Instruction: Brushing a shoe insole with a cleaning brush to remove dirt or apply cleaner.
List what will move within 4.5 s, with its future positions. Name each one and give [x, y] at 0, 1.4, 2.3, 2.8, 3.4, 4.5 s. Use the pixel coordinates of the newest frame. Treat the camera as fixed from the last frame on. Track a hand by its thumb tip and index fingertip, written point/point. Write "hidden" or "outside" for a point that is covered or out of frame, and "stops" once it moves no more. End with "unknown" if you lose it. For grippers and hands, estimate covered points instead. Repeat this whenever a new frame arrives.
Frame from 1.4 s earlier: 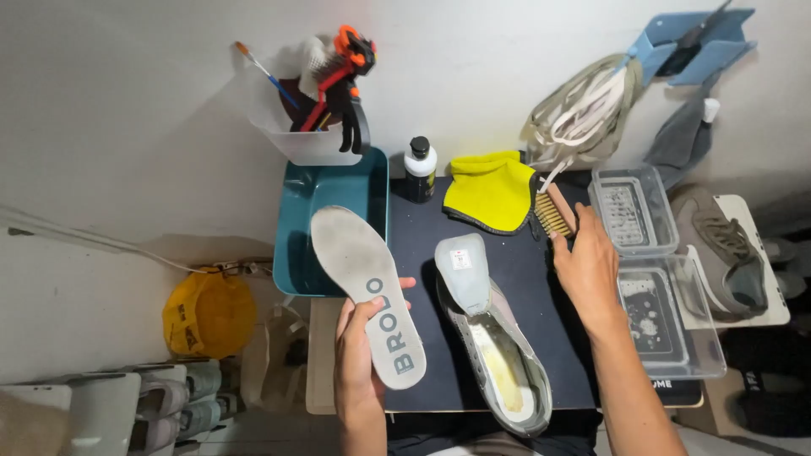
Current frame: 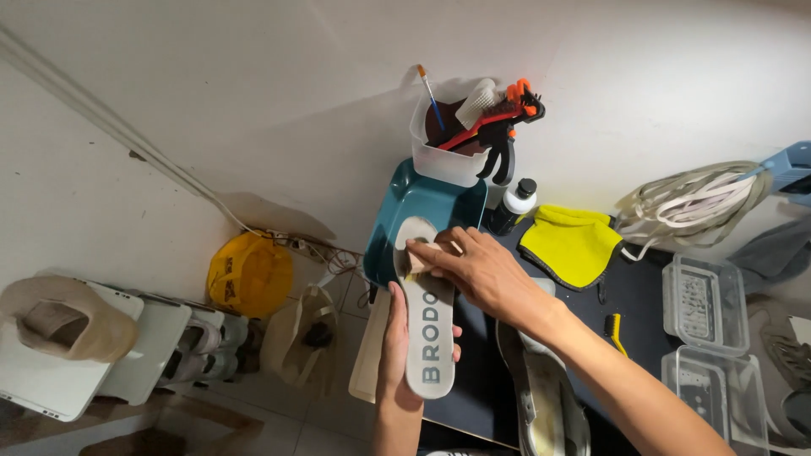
gray BRODO insole: [427, 307] [426, 311] [422, 293] [449, 328] [445, 334] [539, 373]
wooden scrub brush with yellow bristles: [424, 258] [459, 220] [428, 325] [430, 277] [457, 280] [580, 405]
left hand: [392, 284]/[443, 286] [394, 287]/[464, 295] [401, 289]/[437, 281] [428, 312]/[465, 319] [424, 323]/[459, 339] [514, 352]/[570, 378]
right hand: [435, 269]/[410, 243] [464, 232]/[456, 198] [467, 319]/[422, 309] [446, 285]/[414, 258] [474, 286]/[447, 260] [559, 427]/[575, 384]

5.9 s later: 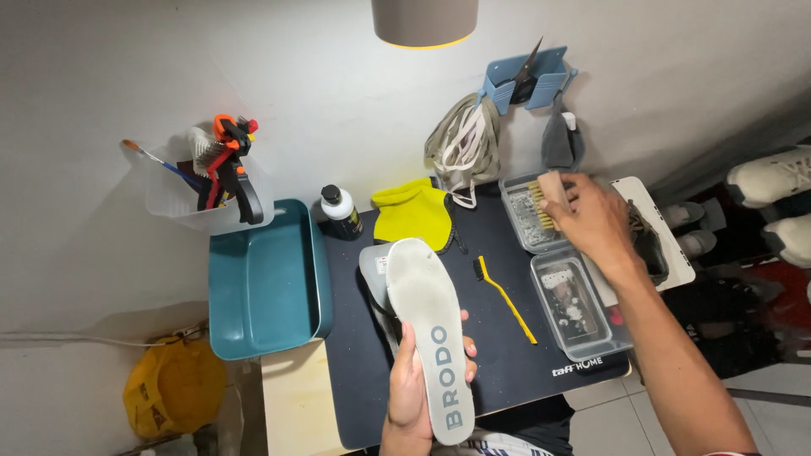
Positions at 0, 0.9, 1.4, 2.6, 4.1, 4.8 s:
gray BRODO insole: [435, 339] [464, 327] [455, 336] [459, 351] [437, 356] [459, 351]
wooden scrub brush with yellow bristles: [550, 200] [558, 207] [549, 216] [460, 272] [453, 267] [477, 237]
left hand: [406, 322]/[460, 312] [412, 292]/[471, 264] [420, 291]/[461, 262] [420, 294]/[455, 269] [400, 278]/[438, 257] [429, 283]/[466, 269]
right hand: [543, 205]/[561, 178] [552, 215]/[571, 190] [542, 217]/[562, 202] [456, 280]/[451, 252] [449, 277]/[447, 238] [470, 241]/[475, 207]

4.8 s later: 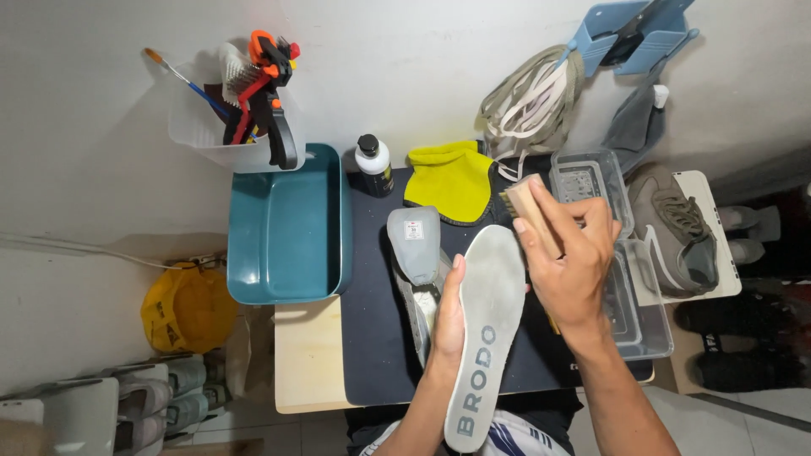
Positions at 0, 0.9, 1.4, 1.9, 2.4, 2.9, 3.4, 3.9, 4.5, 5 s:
gray BRODO insole: [487, 336] [447, 301] [479, 258] [467, 261] [470, 264] [471, 258] [471, 259] [458, 248] [466, 249] [460, 244]
wooden scrub brush with yellow bristles: [531, 219] [499, 295] [504, 251] [625, 215] [593, 204] [615, 198] [591, 203] [539, 268] [484, 265] [491, 231]
left hand: [465, 260]/[508, 250] [399, 234]/[448, 206] [462, 259]/[487, 237] [450, 254]/[482, 250] [454, 252]/[488, 252] [453, 250]/[483, 239] [454, 246]/[490, 248] [439, 243]/[471, 232] [447, 241]/[495, 235] [434, 245]/[471, 233]
right hand: [521, 222]/[536, 185] [512, 304]/[511, 263] [513, 256]/[526, 222] [624, 211]/[666, 185] [586, 210]/[603, 185] [602, 202]/[644, 171] [586, 201]/[605, 182] [540, 266]/[550, 220] [480, 256]/[492, 221] [485, 226]/[499, 189]

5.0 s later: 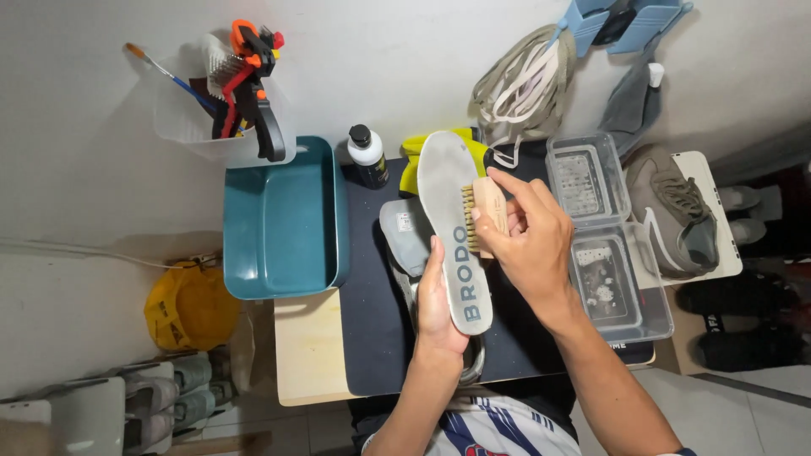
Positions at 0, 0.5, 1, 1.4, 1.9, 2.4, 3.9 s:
gray BRODO insole: [455, 231] [459, 245] [463, 262] [486, 295] [474, 320] [506, 372] [478, 344]
wooden scrub brush with yellow bristles: [484, 217] [506, 246] [472, 333] [514, 291] [536, 343] [551, 320] [513, 238]
left hand: [428, 233]/[465, 219] [441, 233]/[475, 229] [439, 264]/[502, 253] [467, 295]/[485, 268] [454, 308]/[494, 293] [479, 322]/[541, 309] [455, 271]/[502, 267]
right hand: [478, 211]/[491, 172] [507, 244]/[527, 195] [467, 329]/[476, 288] [506, 284]/[525, 247] [545, 347]/[546, 288] [561, 316]/[543, 289] [506, 244]/[524, 207]

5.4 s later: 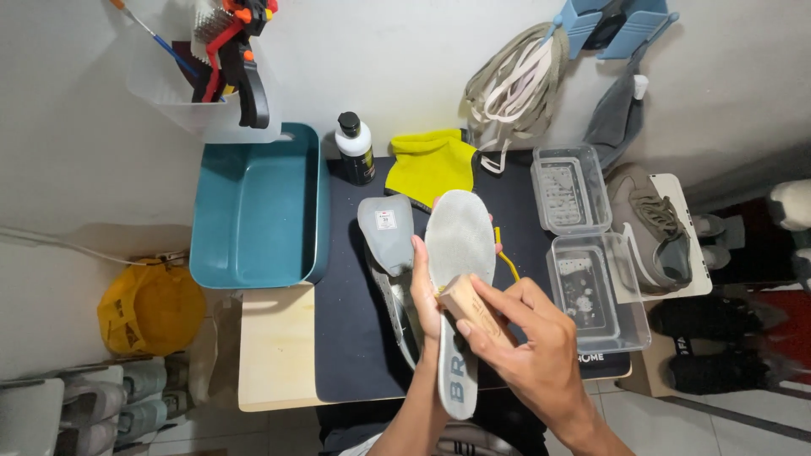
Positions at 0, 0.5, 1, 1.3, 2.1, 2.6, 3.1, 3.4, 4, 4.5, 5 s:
gray BRODO insole: [459, 299] [474, 331] [432, 296] [441, 282] [446, 239] [457, 251] [458, 247] [451, 251] [455, 266] [455, 275] [451, 284]
wooden scrub brush with yellow bristles: [474, 314] [531, 205] [460, 343] [470, 299] [462, 308] [462, 276] [463, 272] [452, 290] [598, 266] [633, 299] [623, 291]
left hand: [414, 237]/[461, 211] [450, 263]/[495, 247] [377, 238]/[433, 208] [387, 243]/[451, 222] [423, 254]/[469, 232] [432, 247]/[472, 241] [428, 248]/[461, 257] [428, 250]/[463, 254] [429, 258]/[463, 241] [437, 258]/[473, 236] [423, 253]/[487, 251]
right hand: [467, 325]/[476, 279] [522, 205]/[551, 170] [461, 340]/[455, 299] [477, 292]/[481, 266] [456, 298]/[475, 257] [452, 268]/[475, 239] [452, 261]/[472, 234] [441, 283]/[461, 254] [622, 254]/[611, 230] [653, 290]/[642, 266] [642, 280]/[633, 258]

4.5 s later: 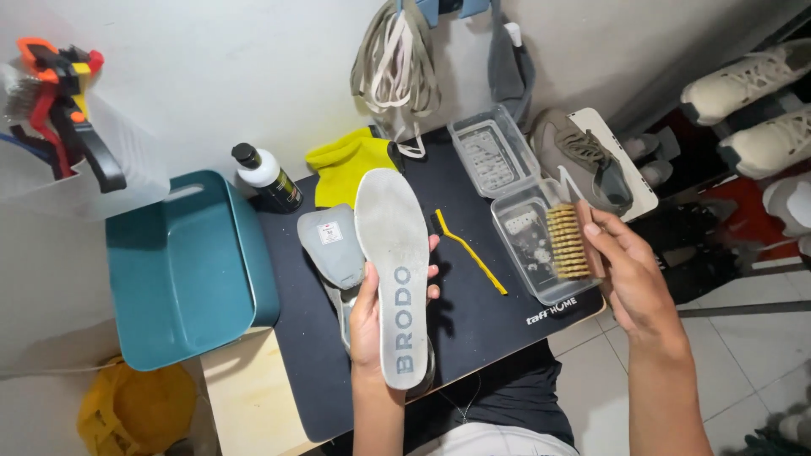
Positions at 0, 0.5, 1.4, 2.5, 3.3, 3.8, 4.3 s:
gray BRODO insole: [397, 275] [396, 284] [403, 292] [396, 297] [395, 311] [396, 317] [394, 319]
wooden scrub brush with yellow bristles: [575, 241] [564, 236] [442, 177] [542, 234] [562, 226] [547, 242] [542, 242]
left hand: [370, 264]/[404, 231] [358, 263]/[422, 241] [382, 267]/[410, 232] [348, 262]/[406, 238] [353, 266]/[399, 237] stops
right hand: [588, 226]/[574, 207] [576, 220]/[564, 202] [428, 183]/[434, 137] [524, 238]/[545, 218] [557, 225]/[576, 198] [538, 241]/[556, 218] [529, 249]/[545, 225]

